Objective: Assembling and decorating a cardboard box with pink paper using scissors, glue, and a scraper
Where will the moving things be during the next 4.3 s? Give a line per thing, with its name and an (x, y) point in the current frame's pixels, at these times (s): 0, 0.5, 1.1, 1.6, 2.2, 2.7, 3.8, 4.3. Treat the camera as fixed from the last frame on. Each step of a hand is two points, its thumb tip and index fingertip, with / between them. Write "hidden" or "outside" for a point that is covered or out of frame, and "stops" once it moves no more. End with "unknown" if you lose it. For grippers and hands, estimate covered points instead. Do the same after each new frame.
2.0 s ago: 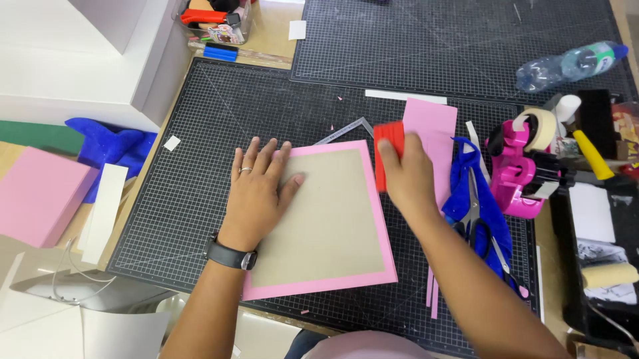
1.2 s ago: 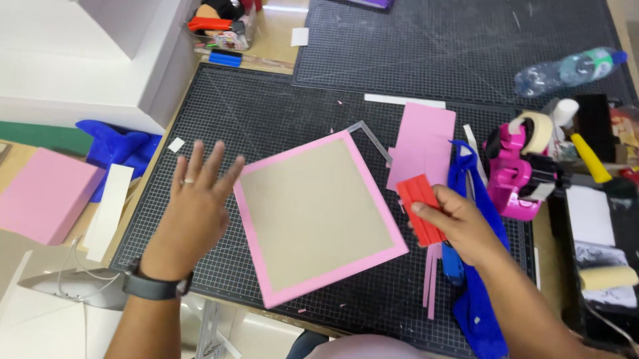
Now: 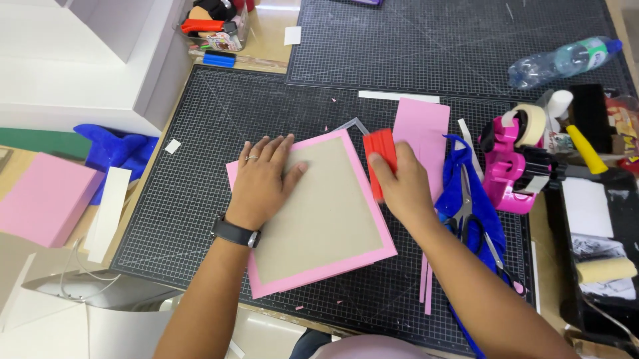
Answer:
cardboard box covered in pink paper: (312, 213) (307, 214) (313, 211) (309, 208) (309, 210) (311, 210) (327, 205) (369, 238)
red plastic scraper: (380, 163) (369, 126) (334, 132) (339, 143) (358, 110) (346, 124) hidden (482, 220)
left hand: (305, 166)/(292, 136) (276, 172)/(254, 131) (330, 235)/(314, 183) (328, 229)/(310, 180) (328, 230)/(310, 182) (329, 229)/(311, 182) (233, 232)/(234, 202) (230, 224)/(247, 180)
right hand: (374, 155)/(386, 161) (362, 116)/(368, 122) (359, 128)/(343, 120) (373, 141)/(351, 135) (366, 116)/(365, 80) (352, 129)/(348, 104) (377, 176)/(375, 177) (462, 203)/(458, 196)

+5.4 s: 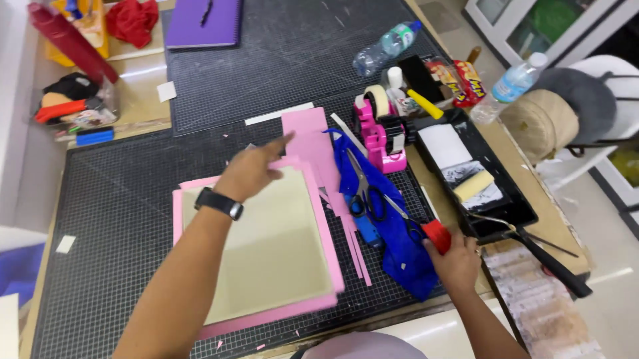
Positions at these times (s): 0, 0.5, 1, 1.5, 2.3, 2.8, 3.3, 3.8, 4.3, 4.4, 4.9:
cardboard box covered in pink paper: (260, 244) (269, 249) (269, 249) (271, 250) (290, 245) (300, 254) (298, 252) (289, 251) (295, 250) stops
red plastic scraper: (436, 236) (439, 242) (442, 248) (444, 255) stops
small black-handled scissors: (409, 221) (408, 220) (419, 205) (392, 201) (330, 229) (349, 203) (343, 198) (343, 165) (299, 171) stops
left hand: (283, 176)/(294, 136) (322, 184)/(331, 177) (323, 181)/(329, 182) (324, 183)/(351, 155) (244, 165)/(247, 139) (243, 172)/(246, 171) (248, 176)/(242, 174) (235, 168)/(243, 173) (241, 172)/(242, 175) (241, 172)/(240, 174) (243, 166)/(248, 170)
right hand: (425, 242)/(451, 231) (416, 233)/(422, 224) (425, 220)/(434, 210) (378, 225)/(382, 210) (334, 247)/(337, 221) (361, 222)/(362, 201) (351, 216)/(348, 196) (346, 188)/(350, 172) (311, 197)/(324, 188) stops

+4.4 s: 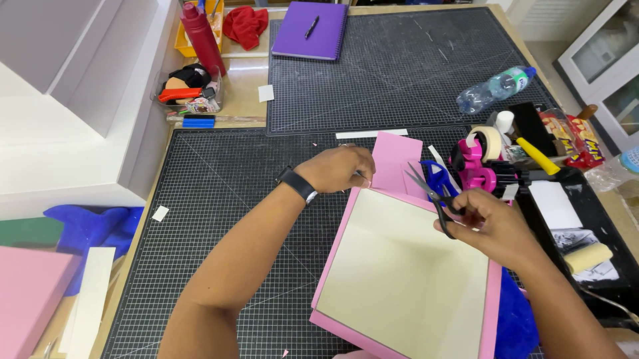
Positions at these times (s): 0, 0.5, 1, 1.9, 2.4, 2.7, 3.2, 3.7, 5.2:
cardboard box covered in pink paper: (409, 277) (411, 274) (410, 271) (410, 273) (373, 252) (340, 237) (365, 223) (361, 226) (370, 247)
small black-handled scissors: (435, 198) (429, 199) (411, 198) (408, 192) (455, 208) (491, 257) (479, 284) (447, 277) (484, 259)
left hand: (365, 185)/(364, 187) (368, 181)/(367, 184) (366, 184)/(370, 182) (369, 189)/(367, 178) (360, 181)/(378, 139) (411, 222)/(451, 206) (414, 287)/(411, 269) (413, 282)/(406, 277) (430, 312)/(412, 320)
right hand: (442, 228)/(458, 220) (440, 226)/(455, 217) (422, 222)/(441, 209) (426, 209)/(429, 201) (454, 228)/(457, 229) (478, 278)/(487, 281) (486, 305)/(495, 302) (464, 298)/(471, 271) (470, 271)/(479, 263)

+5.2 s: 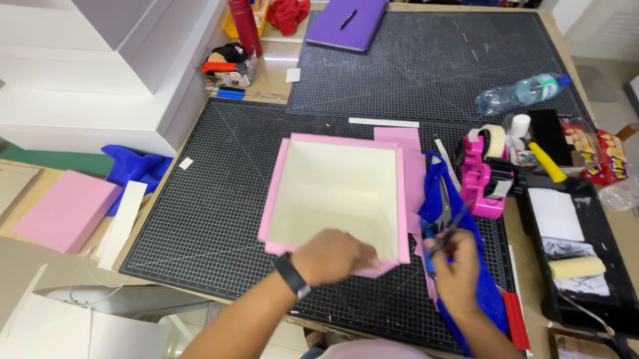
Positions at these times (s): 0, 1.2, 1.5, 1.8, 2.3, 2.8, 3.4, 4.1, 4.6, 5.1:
cardboard box covered in pink paper: (337, 201) (346, 223) (344, 222) (343, 224) (345, 223) (344, 223) (346, 223) (344, 224) (344, 221) (347, 219)
small black-handled scissors: (446, 234) (423, 160) (422, 152) (415, 154) (423, 154) (425, 158) (429, 145) (377, 137) (385, 136) (383, 136)
left hand: (378, 263)/(363, 272) (367, 164)/(373, 159) (384, 164)/(396, 150) (383, 165)/(396, 147) (395, 169)/(396, 162) (394, 168)/(393, 165) (307, 128)/(302, 75) (265, 268)/(249, 235) (255, 261)/(253, 239) (253, 218)/(248, 198)
right hand: (432, 244)/(440, 237) (402, 179)/(431, 169) (402, 166)/(423, 151) (399, 169)/(419, 151) (403, 171)/(421, 157) (404, 173)/(424, 158) (414, 167)/(433, 153) (384, 164)/(394, 137) stops

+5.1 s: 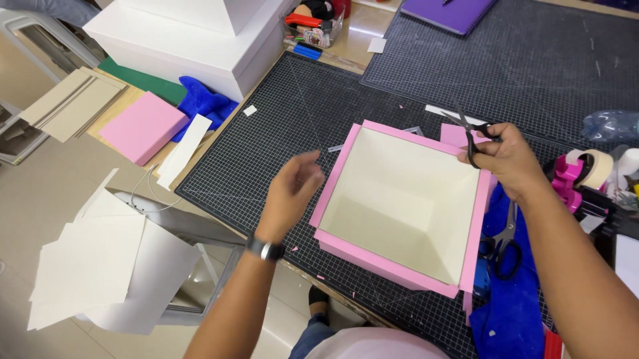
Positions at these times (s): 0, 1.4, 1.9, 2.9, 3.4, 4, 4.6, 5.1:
cardboard box covered in pink paper: (401, 204) (373, 245) (377, 249) (371, 249) (375, 249) (373, 247) (377, 245) (377, 243)
small black-handled scissors: (469, 130) (494, 247) (503, 211) (501, 192) (487, 177) (487, 175) (499, 184) (511, 225)
left hand: (320, 174)/(319, 154) (439, 182)/(464, 166) (457, 192)/(474, 175) (456, 211)/(458, 205) (465, 211)/(461, 205) (464, 210)/(461, 205) (467, 207)/(461, 204) (470, 224)/(464, 200)
right hand: (465, 159)/(484, 134) (470, 271)/(494, 257) (477, 223)/(502, 216) (476, 205)/(489, 198) (470, 204)/(487, 190) (469, 200)/(486, 186) (480, 202)/(499, 189) (515, 253)/(535, 245)

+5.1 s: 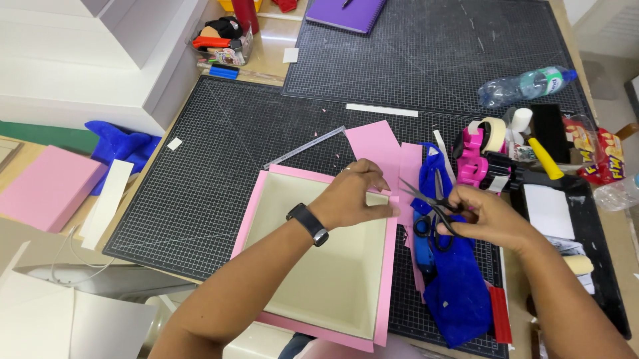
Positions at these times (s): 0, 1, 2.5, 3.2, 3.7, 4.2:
cardboard box covered in pink paper: (318, 254) (316, 254) (313, 256) (313, 253) (333, 227) (341, 227)
small black-handled scissors: (435, 203) (428, 199) (395, 208) (436, 247) (438, 265) (428, 269)
left hand: (396, 214)/(388, 191) (396, 215)/(384, 191) (380, 210)/(385, 167) (381, 202)/(395, 172) (388, 165)/(395, 142) (407, 168)/(404, 146)
right hand: (444, 229)/(458, 217) (444, 217)/(454, 206) (396, 227)/(403, 214) (432, 262)/(438, 260) (426, 288)/(427, 280) outside

